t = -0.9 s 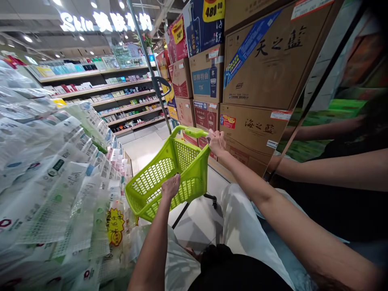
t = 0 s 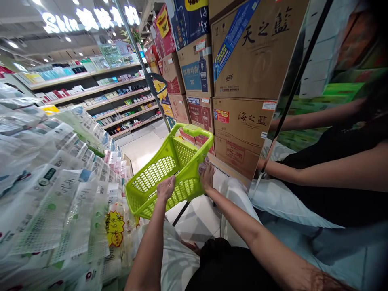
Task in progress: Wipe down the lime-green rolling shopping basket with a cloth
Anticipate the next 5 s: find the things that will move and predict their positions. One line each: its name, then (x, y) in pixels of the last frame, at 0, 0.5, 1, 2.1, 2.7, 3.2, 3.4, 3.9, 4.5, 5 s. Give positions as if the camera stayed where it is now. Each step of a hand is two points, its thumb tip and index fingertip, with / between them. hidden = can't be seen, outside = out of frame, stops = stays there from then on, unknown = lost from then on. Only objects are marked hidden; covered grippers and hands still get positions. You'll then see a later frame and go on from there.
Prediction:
lime-green rolling shopping basket: (171, 174) (171, 173) (173, 173) (175, 173) (177, 174) (177, 174) (177, 172) stops
grey-purple wiping cloth: (204, 166) (203, 167) (189, 175) (202, 165) (201, 162) (202, 175) (202, 171) (204, 177) (204, 173) (206, 168)
left hand: (174, 177)/(174, 184) (175, 177)/(175, 186) (176, 178)/(178, 185) (176, 179)/(179, 182) (178, 178)/(180, 185) (180, 177)/(181, 184) (180, 177)/(182, 184) (180, 177)/(182, 184) (183, 179)/(184, 184) (183, 179)/(184, 185)
right hand: (205, 168)/(203, 161) (206, 166)/(203, 161) (191, 180)/(186, 177) (204, 173)/(197, 167) (201, 171)/(195, 163) (204, 177)/(203, 170) (204, 175)/(204, 169) (205, 180)/(202, 173) (207, 178)/(205, 171) (208, 173)/(208, 167)

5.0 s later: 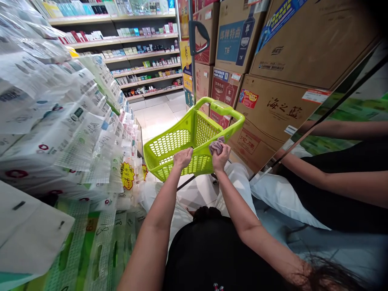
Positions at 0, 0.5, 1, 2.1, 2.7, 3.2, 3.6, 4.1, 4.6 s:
grey-purple wiping cloth: (216, 146) (224, 143) (222, 145) (216, 154) (221, 142) (216, 144) (216, 135) (209, 140) (195, 150)
left hand: (192, 150)/(191, 156) (192, 150)/(190, 156) (192, 150)/(191, 156) (196, 153)/(193, 158) (183, 158)/(177, 166) (177, 157)/(177, 167) (177, 160)/(177, 167) (168, 164)/(169, 171) (168, 165)/(170, 172)
right hand: (216, 152)/(218, 146) (223, 149)/(226, 144) (223, 150)/(224, 146) (217, 154)/(218, 149) (219, 147)/(223, 141) (213, 148)/(216, 143) (210, 143)/(211, 136) (207, 143)/(205, 140) (193, 151)/(191, 150)

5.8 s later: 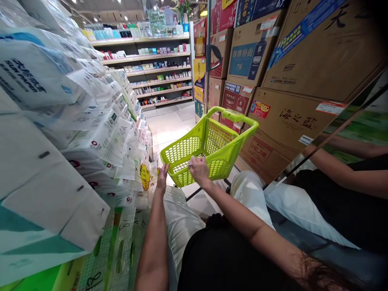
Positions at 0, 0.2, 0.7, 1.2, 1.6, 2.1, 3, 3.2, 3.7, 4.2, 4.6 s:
grey-purple wiping cloth: (192, 162) (179, 171) (237, 140) (232, 142) (228, 146) (214, 156) (205, 160) (207, 158) (205, 160) (220, 153) (235, 142)
right hand: (188, 166)/(188, 161) (177, 175)/(175, 169) (235, 143)/(238, 138) (227, 147)/(230, 142) (226, 151)/(225, 146) (216, 157)/(214, 152) (206, 164)/(204, 159) (205, 163)/(203, 158) (202, 166)/(200, 161) (219, 154)/(216, 152) (237, 142)/(238, 136)

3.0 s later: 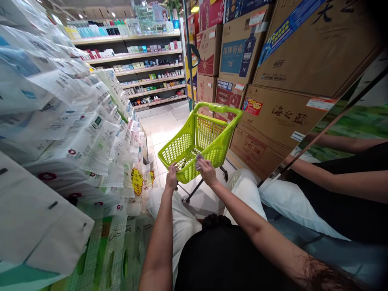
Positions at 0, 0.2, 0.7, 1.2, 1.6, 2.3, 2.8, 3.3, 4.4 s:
grey-purple wiping cloth: (199, 161) (200, 159) (199, 162) (213, 153) (228, 142) (225, 143) (215, 156) (217, 153) (219, 158)
left hand: (172, 165)/(178, 164) (171, 166)/(177, 165) (168, 167)/(177, 168) (167, 170)/(177, 173) (168, 171)/(177, 171) (170, 172)/(178, 170) (171, 172)/(180, 173) (173, 174)/(182, 176) (174, 174)/(184, 177)
right hand: (200, 165)/(197, 160) (199, 164)/(196, 159) (196, 168)/(193, 163) (212, 155)/(209, 152) (230, 142)/(231, 135) (222, 145)/(228, 136) (211, 156)/(216, 152) (214, 156)/(219, 150) (216, 161)/(218, 158)

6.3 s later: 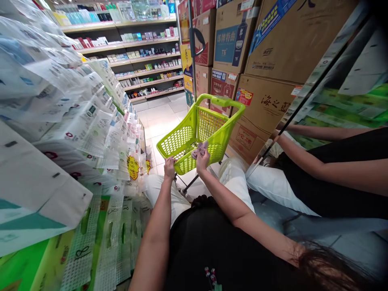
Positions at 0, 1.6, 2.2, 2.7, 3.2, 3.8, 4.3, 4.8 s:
grey-purple wiping cloth: (199, 150) hidden (195, 155) (192, 157) (190, 160) (188, 164) (189, 167) (190, 162)

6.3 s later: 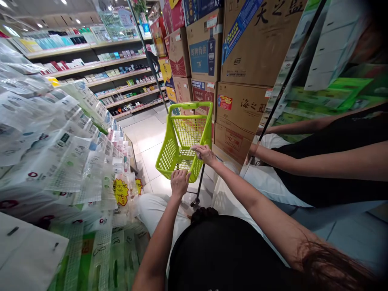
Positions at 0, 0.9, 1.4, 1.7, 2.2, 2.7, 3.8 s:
lime-green rolling shopping basket: (187, 145) (175, 147) (175, 147) (173, 147) stops
left hand: (188, 173)/(187, 174) (178, 176)/(177, 177) (178, 170)/(180, 173) (176, 170)/(177, 160) (180, 168)/(180, 159) (182, 168)/(183, 161) (185, 164)/(183, 158)
right hand: (199, 152)/(192, 149) (200, 166)/(193, 166) (203, 156)/(197, 155) (204, 160)/(198, 155) unknown

